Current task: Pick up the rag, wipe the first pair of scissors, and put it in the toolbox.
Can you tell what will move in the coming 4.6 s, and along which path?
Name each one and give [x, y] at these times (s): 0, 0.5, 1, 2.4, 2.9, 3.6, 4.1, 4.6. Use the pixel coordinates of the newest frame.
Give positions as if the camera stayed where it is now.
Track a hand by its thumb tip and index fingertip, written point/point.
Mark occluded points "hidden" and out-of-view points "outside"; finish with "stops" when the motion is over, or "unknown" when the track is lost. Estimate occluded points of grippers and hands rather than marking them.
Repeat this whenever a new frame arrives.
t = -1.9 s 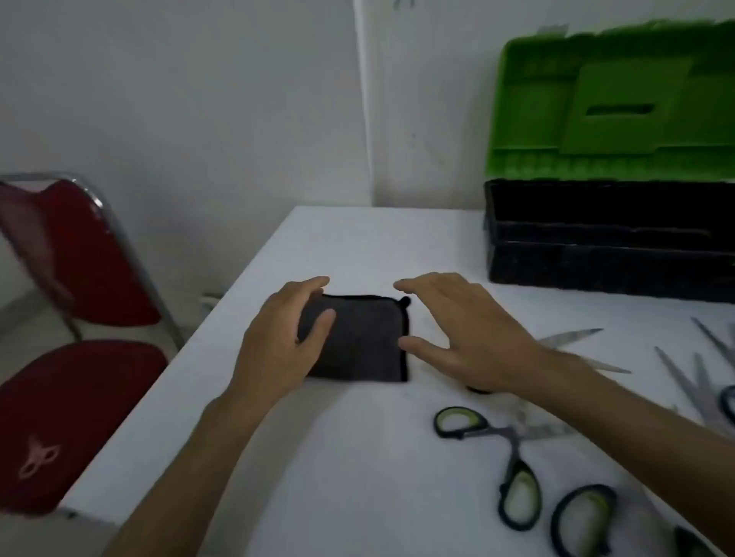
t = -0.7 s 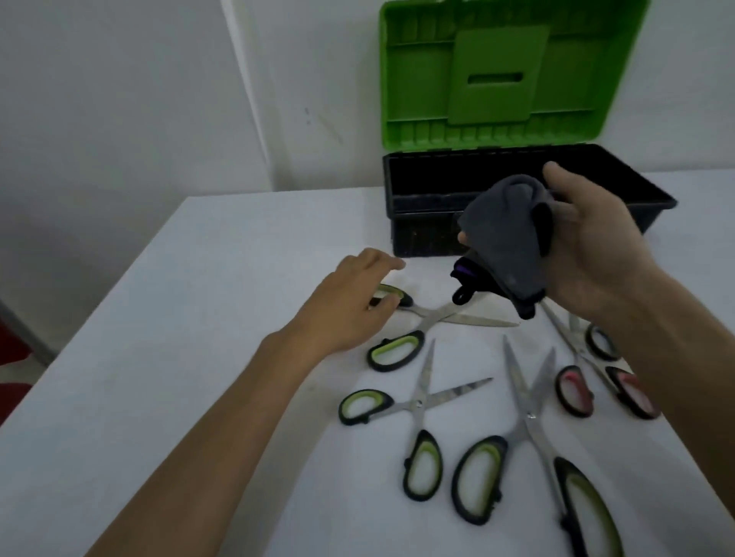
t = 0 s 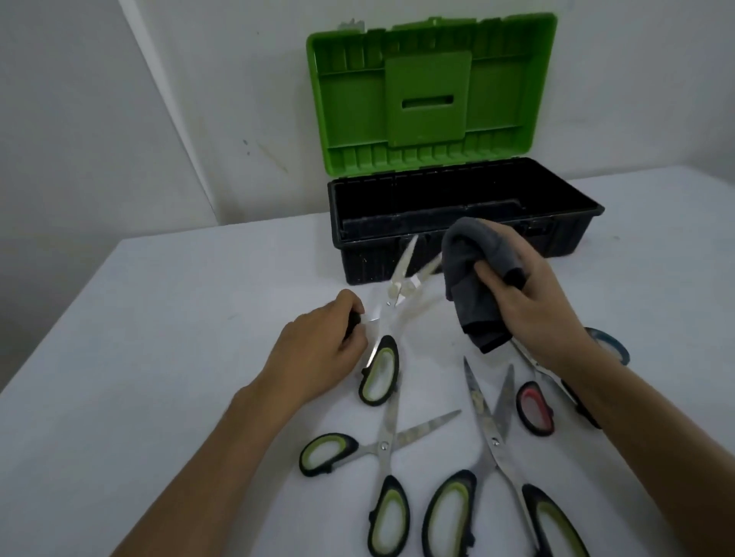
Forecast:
dark gray rag: [473, 281] [422, 254] [389, 276] [412, 278] [403, 299] [399, 288] [396, 274] [411, 256]
medium green-and-black scissors: [390, 303] [371, 288] [367, 296] [379, 309] [381, 318] [374, 307] [373, 306] [366, 323]
left hand: [363, 319]/[359, 314] [374, 308]/[375, 324] [394, 311]/[340, 338] [406, 329]/[340, 341] [403, 326]/[341, 339] [398, 323]/[337, 339] [397, 325]/[334, 330] [386, 348]/[323, 341]
right hand: [477, 261]/[461, 229] [428, 237]/[408, 201] [395, 292]/[384, 255] [435, 318]/[392, 271] [412, 326]/[388, 279] [421, 316]/[378, 280] [410, 302]/[380, 259] [417, 274]/[402, 213]

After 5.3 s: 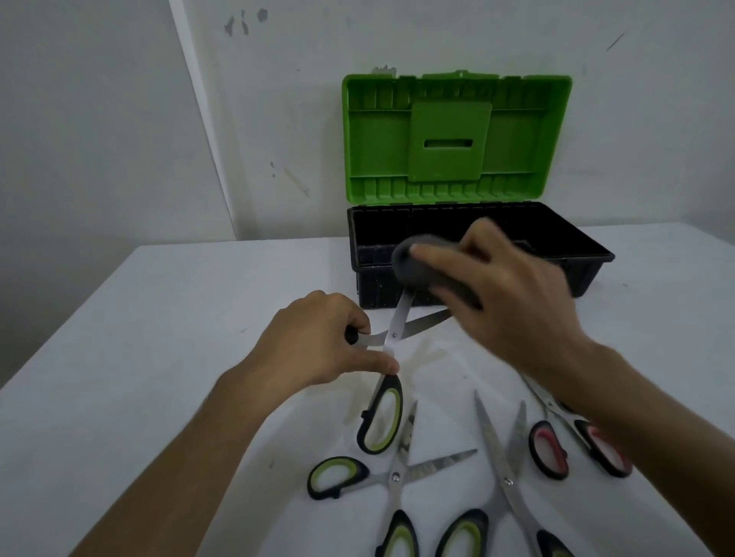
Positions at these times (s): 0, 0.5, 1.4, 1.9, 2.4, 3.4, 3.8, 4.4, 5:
dark gray rag: [427, 269] [402, 304] [430, 290] [447, 245] [523, 244] [426, 301] [403, 307] [420, 340] [430, 326]
medium green-and-black scissors: [394, 335] [389, 330] [390, 319] [387, 314] [349, 258] [360, 275] [365, 282] [358, 287] [353, 277]
left hand: [407, 365]/[341, 352] [401, 359]/[343, 353] [401, 347]/[350, 354] [401, 338]/[346, 341] [352, 269]/[334, 296] [353, 285]/[354, 285] [355, 287]/[353, 293] [343, 289]/[346, 296] [339, 280]/[345, 284]
right hand: [436, 293]/[423, 244] [409, 318]/[395, 274] [424, 295]/[419, 250] [439, 257]/[440, 209] [502, 246]/[499, 183] [430, 317]/[429, 270] [417, 332]/[406, 289] [440, 375]/[417, 329] [446, 348]/[424, 308]

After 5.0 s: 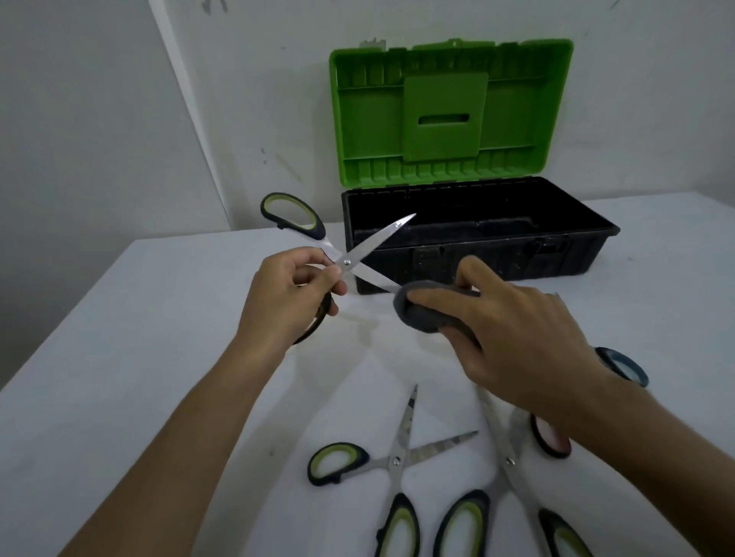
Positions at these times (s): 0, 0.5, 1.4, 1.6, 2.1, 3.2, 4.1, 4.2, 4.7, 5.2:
dark gray rag: [427, 310] [393, 286] [381, 214] [380, 228] [424, 211] [456, 204] [419, 252] [396, 250] [387, 323] [389, 333]
medium green-and-black scissors: [347, 263] [353, 264] [310, 225] [346, 238] [352, 241] [346, 241] [317, 229] [325, 229] [315, 210] [371, 211]
left hand: [333, 267]/[338, 271] [347, 265]/[344, 276] [300, 226]/[300, 235] [338, 237]/[336, 245] [342, 239]/[340, 247] [337, 242]/[336, 251] [312, 231]/[310, 241] [317, 228]/[315, 238] [306, 215]/[304, 219] [354, 223]/[364, 229]
right hand: [444, 332]/[420, 291] [406, 302]/[389, 261] [385, 225]/[368, 175] [380, 236]/[370, 188] [415, 212]/[413, 169] [449, 201]/[451, 166] [411, 258]/[397, 228] [389, 262]/[375, 221] [379, 322]/[363, 284] [417, 222]/[405, 281]

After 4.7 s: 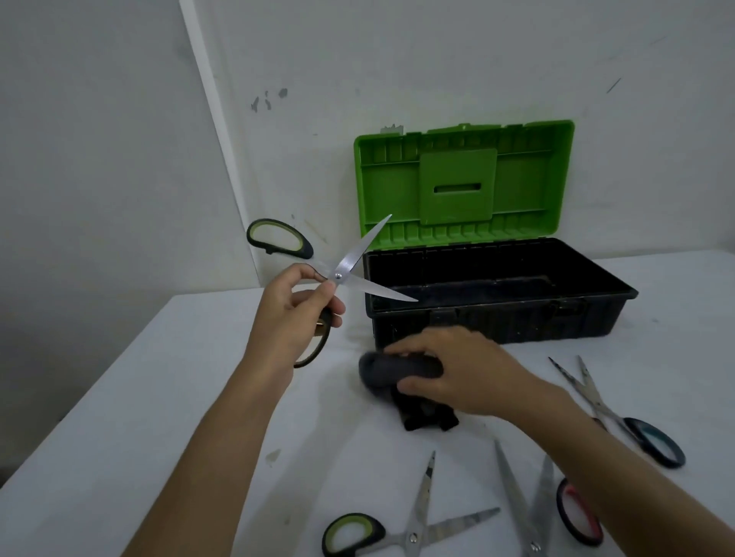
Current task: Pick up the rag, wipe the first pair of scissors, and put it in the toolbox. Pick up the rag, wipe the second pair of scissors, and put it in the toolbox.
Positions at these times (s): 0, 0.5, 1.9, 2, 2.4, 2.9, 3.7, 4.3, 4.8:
dark gray rag: [404, 384] [406, 394] [406, 394] [406, 394] [406, 394] [406, 394] [386, 383] [461, 339] [450, 335]
medium green-and-black scissors: [338, 277] [387, 281] [436, 268] [430, 277] [428, 290] [437, 291] stops
small green-and-black scissors: [413, 537] [413, 537] [413, 537] [413, 537] [413, 537] [413, 537] [413, 537] [391, 465] [368, 385]
left hand: [329, 281]/[327, 285] [373, 290]/[381, 296] [374, 279]/[364, 274] [374, 273]/[363, 267] [376, 269]/[364, 263] [393, 320]/[400, 303] [384, 459]/[384, 435] [364, 465]/[360, 465] [350, 396]/[359, 403]
right hand: [396, 384]/[381, 345] [429, 293]/[420, 346] [444, 274]/[443, 260] [446, 281]/[441, 264] [449, 305]/[449, 280] [468, 288]/[469, 289] [401, 385]/[392, 349] [475, 329]/[455, 323] [441, 342]/[442, 318]

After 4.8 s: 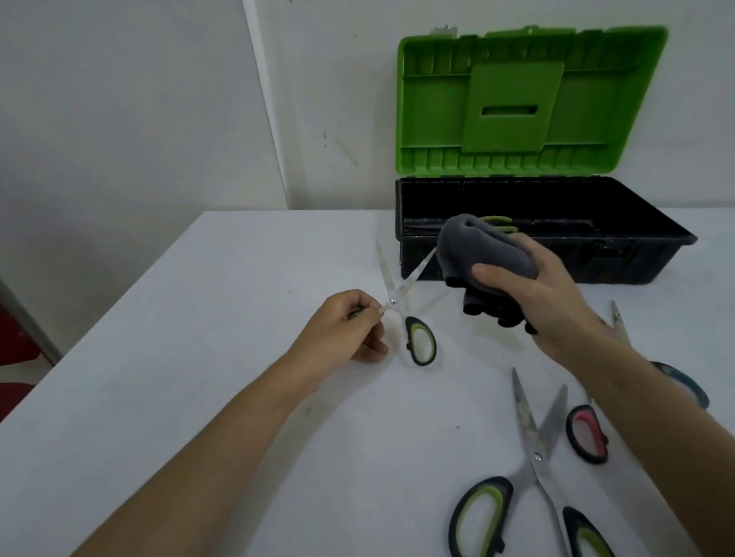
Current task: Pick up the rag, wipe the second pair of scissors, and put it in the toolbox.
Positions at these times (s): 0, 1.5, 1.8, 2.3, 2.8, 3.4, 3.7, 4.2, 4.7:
dark gray rag: [482, 262] [472, 272] [458, 282] [479, 263] [483, 252] [467, 261] [474, 272] [456, 275] [464, 273]
small green-and-black scissors: [393, 302] [410, 304] [403, 300] [413, 303] [409, 298] [412, 303] [415, 305] stops
left hand: [374, 313]/[382, 320] [416, 305]/[399, 327] [407, 303]/[396, 325] [417, 304]/[401, 327] [413, 299]/[400, 322] [416, 304]/[398, 326] [419, 305]/[399, 327] [417, 306]/[395, 328] [420, 309]/[402, 331]
right hand: [473, 265]/[477, 243] [475, 272]/[453, 238] [466, 282]/[432, 251] [488, 261]/[458, 224] [495, 247]/[468, 203] [479, 287]/[458, 217] [456, 294]/[478, 227] [463, 287]/[445, 247] [460, 283]/[449, 237]

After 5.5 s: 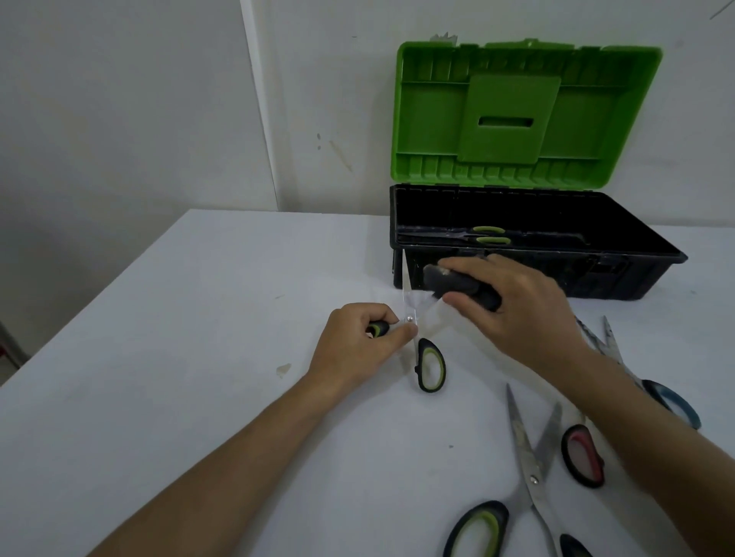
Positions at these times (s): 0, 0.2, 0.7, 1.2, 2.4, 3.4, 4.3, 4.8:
dark gray rag: [462, 286] [459, 288] [449, 302] [450, 294] [430, 298] [447, 305] [449, 291] [421, 305]
small green-and-black scissors: [410, 319] [409, 315] [409, 320] [421, 337] [411, 318] [401, 296] [389, 294] [383, 287]
left hand: [413, 320]/[395, 340] [414, 317]/[393, 339] [414, 321]/[396, 341] [425, 341]/[384, 303] [414, 315]/[369, 288] [384, 299]/[388, 290] [380, 300]/[388, 305] [375, 292]/[384, 293]
right hand: [447, 296]/[442, 261] [446, 298]/[439, 261] [437, 314]/[431, 280] [436, 303]/[427, 267] [418, 307]/[437, 284] [435, 317]/[438, 291] [441, 301]/[450, 284] [421, 319]/[427, 297]

